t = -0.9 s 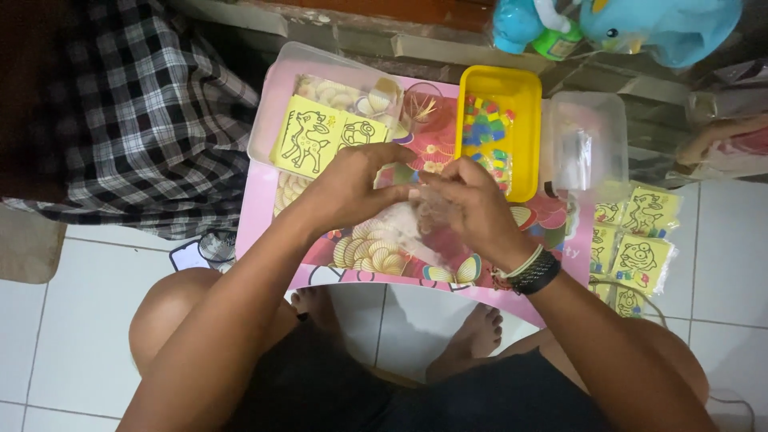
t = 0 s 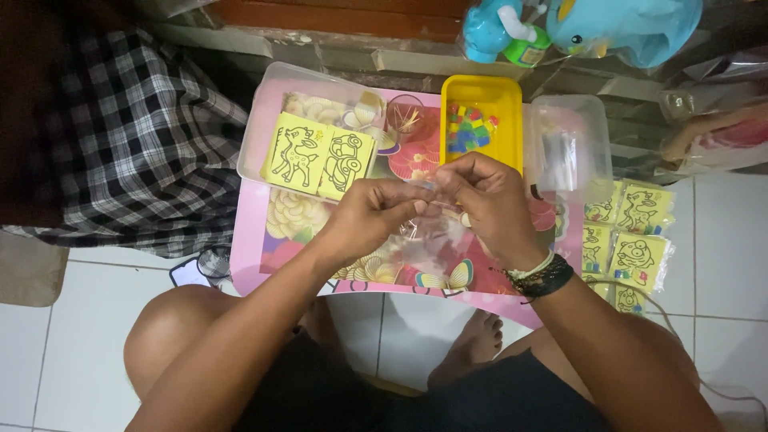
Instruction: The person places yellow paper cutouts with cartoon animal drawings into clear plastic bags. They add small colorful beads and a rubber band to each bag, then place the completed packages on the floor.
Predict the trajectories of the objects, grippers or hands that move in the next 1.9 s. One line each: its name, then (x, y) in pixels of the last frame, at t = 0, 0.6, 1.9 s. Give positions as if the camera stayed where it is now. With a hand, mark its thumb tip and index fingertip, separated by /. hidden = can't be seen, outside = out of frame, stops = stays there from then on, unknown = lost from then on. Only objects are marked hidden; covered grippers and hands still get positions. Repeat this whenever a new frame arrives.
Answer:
left hand: (424, 208)/(432, 194) (423, 223)/(427, 207) (416, 227)/(428, 193)
right hand: (438, 175)/(436, 172) (446, 187)/(444, 183) (434, 211)/(429, 210)

